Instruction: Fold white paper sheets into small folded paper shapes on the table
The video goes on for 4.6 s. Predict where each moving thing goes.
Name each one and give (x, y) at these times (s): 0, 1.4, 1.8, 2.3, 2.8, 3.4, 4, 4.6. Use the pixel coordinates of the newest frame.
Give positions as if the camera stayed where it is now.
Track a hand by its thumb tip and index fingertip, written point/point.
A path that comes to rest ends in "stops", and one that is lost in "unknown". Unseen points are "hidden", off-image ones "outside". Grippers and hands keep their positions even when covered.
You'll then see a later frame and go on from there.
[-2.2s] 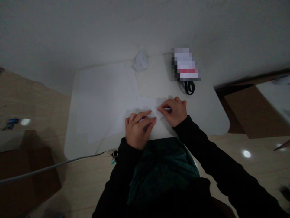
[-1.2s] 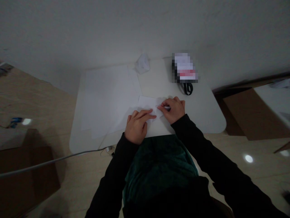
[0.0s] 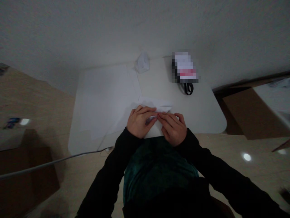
left hand: (156, 119)/(158, 114) (139, 123)/(156, 111) (145, 117)/(150, 119) (151, 116)/(148, 114) (152, 114)/(146, 111) (152, 112)/(146, 111) (150, 111)/(143, 111) (150, 110)/(144, 109)
right hand: (163, 125)/(155, 118) (168, 117)/(159, 115) (166, 124)/(154, 120) (166, 120)/(155, 120) (166, 123)/(155, 121) (166, 124)/(154, 121) (164, 126)/(154, 122) (164, 126)/(152, 119)

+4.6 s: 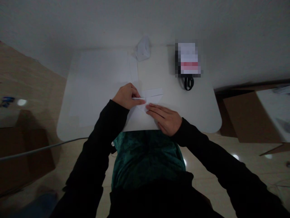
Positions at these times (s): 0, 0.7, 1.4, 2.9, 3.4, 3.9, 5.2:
folded white paper: (146, 100) (146, 100) (145, 101) (144, 86) (144, 88) (141, 84) (143, 82)
left hand: (144, 102)/(138, 100) (145, 101)/(139, 99) (143, 125)/(148, 113) (145, 88)/(143, 84) (144, 96)/(144, 86) (137, 88)/(136, 76) (139, 86)/(135, 75)
right hand: (157, 120)/(146, 112) (155, 112)/(144, 110) (155, 114)/(145, 111) (153, 91)/(144, 94) (153, 89)/(144, 94) (152, 90)/(144, 95) (144, 85)/(149, 75)

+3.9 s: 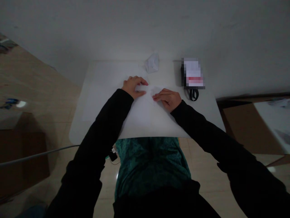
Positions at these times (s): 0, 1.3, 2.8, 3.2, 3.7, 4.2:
folded white paper: (151, 93) (152, 92) (153, 96) (154, 98) (156, 96) (153, 94)
left hand: (146, 96)/(146, 85) (148, 95)/(145, 85) (151, 96)/(152, 93) (155, 103)/(153, 93) (154, 98)/(148, 97) (131, 90)/(135, 93)
right hand: (161, 99)/(153, 103) (153, 94)/(157, 85) (156, 94)/(153, 95) (157, 98)/(154, 96) (163, 95)/(159, 95) (166, 96)/(165, 96)

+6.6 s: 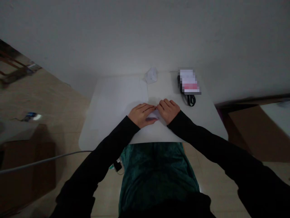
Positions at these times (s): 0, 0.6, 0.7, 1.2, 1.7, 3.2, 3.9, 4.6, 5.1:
folded white paper: (155, 114) (155, 113) (154, 114) (156, 112) (157, 111) (161, 83) (153, 88) (151, 90) (148, 89)
left hand: (156, 118)/(156, 109) (153, 117)/(156, 111) (152, 117)/(155, 111) (151, 118)/(151, 108) (155, 114)/(149, 109) (159, 93)/(152, 81) (146, 89)/(145, 89) (151, 87)/(154, 88) (149, 89)/(149, 87)
right hand: (158, 106)/(158, 110) (160, 118)/(155, 112) (158, 117)/(153, 112) (165, 114)/(159, 109) (170, 114)/(166, 111) (157, 87)/(160, 92) (160, 88)/(160, 78) (160, 89)/(162, 83) (157, 102)/(156, 97)

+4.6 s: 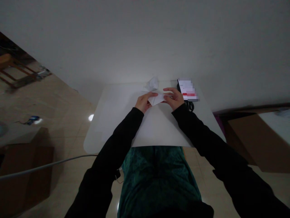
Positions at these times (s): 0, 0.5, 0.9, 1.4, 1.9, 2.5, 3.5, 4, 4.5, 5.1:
folded white paper: (154, 97) (151, 96) (153, 96) (151, 95) (152, 92) (153, 93) (159, 99) (160, 98) (159, 99) (161, 91)
left hand: (154, 94)/(156, 95) (151, 96)/(152, 94) (156, 98)/(153, 96) (158, 99)/(156, 94) (158, 100)/(159, 97) (161, 102)/(157, 98) (149, 107)/(150, 99) (148, 99)/(147, 97) (150, 98)/(143, 94) (149, 91)/(139, 94)
right hand: (162, 96)/(164, 91) (159, 107)/(159, 103) (160, 102)/(161, 104) (160, 99)/(162, 101) (161, 98)/(165, 99) (161, 98)/(166, 94) (168, 95)/(170, 96) (169, 93)/(170, 96) (169, 94)/(170, 95) (173, 86)/(177, 84)

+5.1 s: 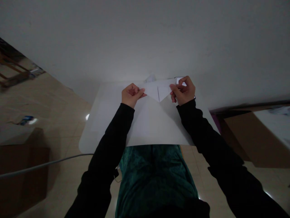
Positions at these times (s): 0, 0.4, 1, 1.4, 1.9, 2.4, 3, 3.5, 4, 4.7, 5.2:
folded white paper: (158, 90) (159, 92) (157, 89) (156, 89) (157, 85) (155, 87) (152, 88) (152, 88) (145, 93) (144, 91) (143, 91)
left hand: (146, 90)/(136, 93) (145, 91)/(145, 91) (145, 93)/(145, 88) (149, 93)/(144, 92) (147, 89)/(145, 89) (146, 88)/(136, 82) (150, 89)/(146, 93) (137, 83)/(142, 91) unknown
right hand: (170, 85)/(174, 83) (171, 85)/(172, 85) (167, 91)/(168, 87) (166, 91)/(169, 90) (165, 89)/(169, 91) (163, 91)/(171, 86) (158, 94)/(167, 87) (159, 93)/(165, 88) (157, 96)/(158, 93) (154, 96)/(155, 102) (155, 96)/(156, 105)

